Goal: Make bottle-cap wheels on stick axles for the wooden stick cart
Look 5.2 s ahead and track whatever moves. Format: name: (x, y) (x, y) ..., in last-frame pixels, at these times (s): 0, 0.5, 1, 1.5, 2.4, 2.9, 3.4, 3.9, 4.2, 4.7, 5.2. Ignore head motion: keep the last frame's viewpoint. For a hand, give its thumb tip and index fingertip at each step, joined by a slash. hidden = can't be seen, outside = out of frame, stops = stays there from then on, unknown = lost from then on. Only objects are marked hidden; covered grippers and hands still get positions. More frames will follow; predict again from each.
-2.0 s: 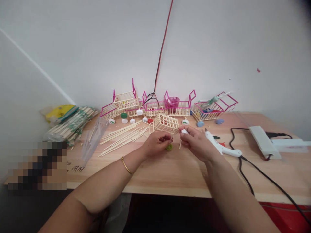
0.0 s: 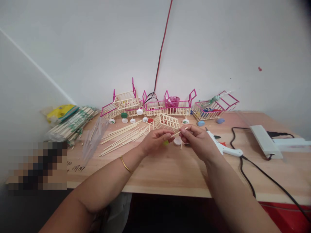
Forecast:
wooden stick axle with lime-green cap: (171, 137) (177, 131) (177, 134) (177, 134) (173, 131) stops
left hand: (172, 136)/(174, 135) (170, 134)/(174, 129) (170, 133)/(174, 136) (170, 134)/(174, 136) (165, 127)/(170, 130) (171, 136)/(169, 126) (170, 134)/(170, 130) (170, 135)/(171, 130) (171, 135)/(171, 130) (170, 134)/(166, 121) (168, 131)/(166, 125)
right hand: (182, 129)/(181, 133) (180, 131)/(178, 129) (175, 136)/(170, 136) (174, 136)/(171, 137) (182, 129)/(183, 129) (179, 133)/(177, 134) (180, 133)/(178, 134) stops

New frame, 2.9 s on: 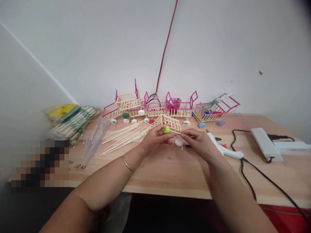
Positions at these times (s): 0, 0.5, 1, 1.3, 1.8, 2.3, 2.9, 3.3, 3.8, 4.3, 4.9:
wooden stick axle with lime-green cap: (174, 132) (174, 133) (174, 133) (174, 133) (175, 129) (174, 131) (174, 145) (169, 141) (170, 146) stops
white bottle cap: (179, 142) (179, 142) (179, 142) (179, 142) (179, 142) (179, 142) (179, 142) (179, 142) (179, 142) (178, 142) (187, 142)
left hand: (173, 137)/(171, 127) (171, 135)/(172, 131) (172, 136)/(173, 131) (172, 136)/(172, 131) (171, 134)/(167, 122) (170, 132)/(168, 125) (177, 143)/(178, 134) (174, 139)/(176, 137) (175, 139)/(177, 137) (173, 136)/(175, 136) (174, 138)/(172, 142)
right hand: (180, 134)/(179, 135) (182, 135)/(179, 135) (182, 135)/(180, 136) (182, 134)/(179, 135) (183, 133)/(180, 133) (183, 133)/(181, 135) (179, 138)/(176, 138) (189, 128)/(186, 125) (201, 136)/(197, 135) (184, 143)/(183, 138) (188, 147)/(186, 140)

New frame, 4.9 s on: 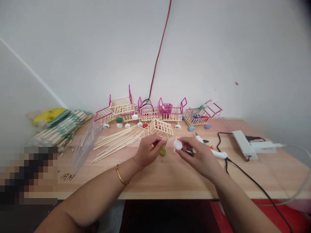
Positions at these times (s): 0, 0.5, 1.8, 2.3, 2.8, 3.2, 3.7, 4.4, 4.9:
white bottle cap: (178, 145) (170, 147) (164, 140) (164, 142) (164, 139) stops
white hot glue gun: (211, 150) (211, 150) hidden (193, 130) (192, 129) (195, 132) (195, 133) (196, 136) (195, 137)
left hand: (166, 142)/(164, 145) (169, 148)/(171, 142) (164, 136)/(165, 136) (165, 137)/(165, 138) (163, 134)/(164, 138) stops
right hand: (179, 150)/(177, 143) (185, 154)/(183, 141) unknown

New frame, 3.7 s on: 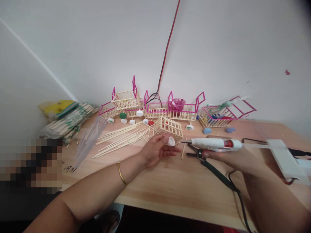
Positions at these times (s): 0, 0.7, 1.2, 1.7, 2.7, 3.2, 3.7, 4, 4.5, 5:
white hot glue gun: (213, 141) (213, 144) (212, 145) (222, 143) (218, 145) (217, 144) (217, 136) (216, 146) (215, 155) (245, 164)

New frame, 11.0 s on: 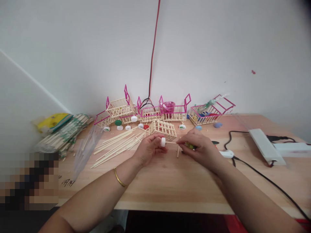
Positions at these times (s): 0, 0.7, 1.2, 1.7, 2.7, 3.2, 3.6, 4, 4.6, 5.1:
wooden stick axle with lime-green cap: (176, 143) (171, 147) (171, 157) (176, 146) (175, 149) (178, 156) (177, 159) (179, 159) stops
white bottle cap: (163, 142) (160, 141) (169, 140) (180, 127) (178, 128) (170, 137) (168, 140) (168, 142) stops
left hand: (161, 137)/(164, 137) (170, 148)/(171, 146) (173, 152)/(172, 151) (175, 160)/(174, 149) (176, 160)/(175, 156) (164, 143)/(166, 135) (168, 146)/(170, 138) (170, 147)/(170, 142) (170, 147)/(171, 144) (170, 148)/(172, 146)
right hand: (182, 144)/(177, 144) (174, 149)/(172, 150) (171, 154)/(173, 158) (176, 142)/(178, 149) (175, 144)/(177, 150) (175, 154)/(177, 155) (174, 157)/(177, 160) (174, 155)/(175, 158) (174, 153)/(176, 157) (174, 152)/(174, 156)

